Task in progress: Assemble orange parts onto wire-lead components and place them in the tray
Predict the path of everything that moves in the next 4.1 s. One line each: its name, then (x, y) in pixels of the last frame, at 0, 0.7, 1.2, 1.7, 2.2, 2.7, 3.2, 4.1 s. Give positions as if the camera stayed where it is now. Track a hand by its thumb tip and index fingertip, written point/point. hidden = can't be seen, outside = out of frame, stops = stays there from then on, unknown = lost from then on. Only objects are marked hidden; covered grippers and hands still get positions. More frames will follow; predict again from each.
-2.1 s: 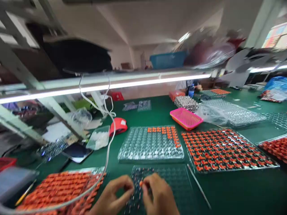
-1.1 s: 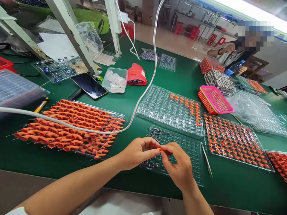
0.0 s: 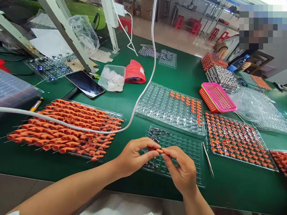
left hand: (157, 153)/(161, 151) (157, 155)/(161, 152) (156, 154)/(161, 152) (156, 152)/(160, 150) (159, 154)/(159, 148) (73, 147)/(76, 143) (78, 144)/(78, 147) (161, 113)/(163, 114)
right hand: (166, 157)/(162, 152) (165, 157)/(161, 153) (165, 157)/(160, 153) (166, 155)/(164, 149) (169, 152)/(168, 148) unknown

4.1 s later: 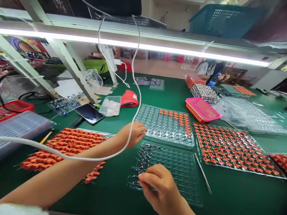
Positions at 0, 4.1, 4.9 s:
right hand: (145, 181)/(139, 180) (148, 168)/(147, 165) (153, 165)/(148, 162)

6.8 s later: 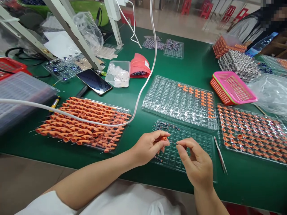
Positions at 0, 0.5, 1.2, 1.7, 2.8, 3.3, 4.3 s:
orange plastic sleeve part: (164, 138) (166, 140) (166, 142) (166, 142) (166, 143) (167, 144) (170, 143)
left hand: (168, 143)/(170, 138) (167, 143)/(170, 140) (167, 145)/(171, 142) (168, 145)/(170, 141) (171, 147)/(169, 144) (170, 149)/(171, 144) (168, 147)/(172, 143)
right hand: (180, 147)/(178, 146) (179, 145)/(176, 146) (180, 145)/(177, 145) (179, 146)/(176, 147) (174, 148)/(171, 146) (174, 147)/(171, 146) (177, 149)/(175, 145)

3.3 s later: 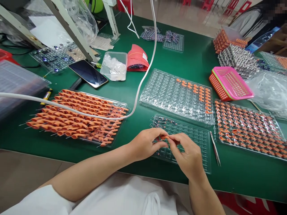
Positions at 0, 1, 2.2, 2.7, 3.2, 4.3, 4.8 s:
orange plastic sleeve part: (164, 137) (167, 137) (167, 137) (168, 137) (167, 138) (153, 150) hidden
left hand: (167, 143)/(168, 137) (165, 140)/(169, 136) (165, 140)/(169, 136) (165, 141)/(170, 137) (166, 142)/(169, 138) (150, 152)/(152, 149) (78, 135)/(81, 137)

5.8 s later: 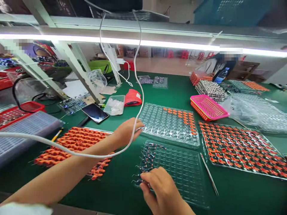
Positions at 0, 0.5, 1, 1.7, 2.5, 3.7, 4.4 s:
orange plastic sleeve part: hidden hidden hidden (149, 161) (146, 158) (142, 158) (147, 158)
small dark wire-lead component: hidden hidden hidden (162, 148) (153, 169) (154, 166) (160, 161)
left hand: (141, 129)/(145, 129) (172, 112)/(170, 110) (166, 125)/(165, 124) (151, 163)/(152, 163) (145, 163)/(150, 162) (151, 162)/(147, 167) (148, 158)/(156, 156)
right hand: (146, 184)/(141, 181) (146, 179)/(143, 177) (174, 154)/(172, 152) (165, 148)/(164, 149) (156, 171)/(156, 171) (157, 169)/(156, 170) (164, 165)/(162, 164)

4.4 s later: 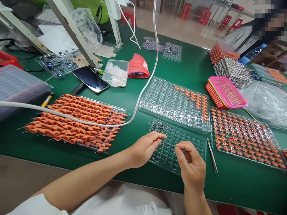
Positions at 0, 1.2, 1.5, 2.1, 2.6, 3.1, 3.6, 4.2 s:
orange plastic sleeve part: (159, 140) (162, 146) (162, 145) (165, 143) (166, 144) stops
small dark wire-lead component: (174, 146) (166, 145) (165, 145) hidden hidden hidden hidden hidden
left hand: (161, 141)/(167, 139) (163, 146)/(169, 140) (163, 146)/(169, 140) (164, 146)/(168, 141) (165, 146)/(169, 143) (165, 147)/(171, 144) (164, 147)/(171, 144) (166, 149)/(171, 144)
right hand: (178, 150)/(177, 149) (169, 149)/(167, 146) (168, 150)/(167, 147) (171, 148)/(168, 146) (173, 150)/(172, 148) stops

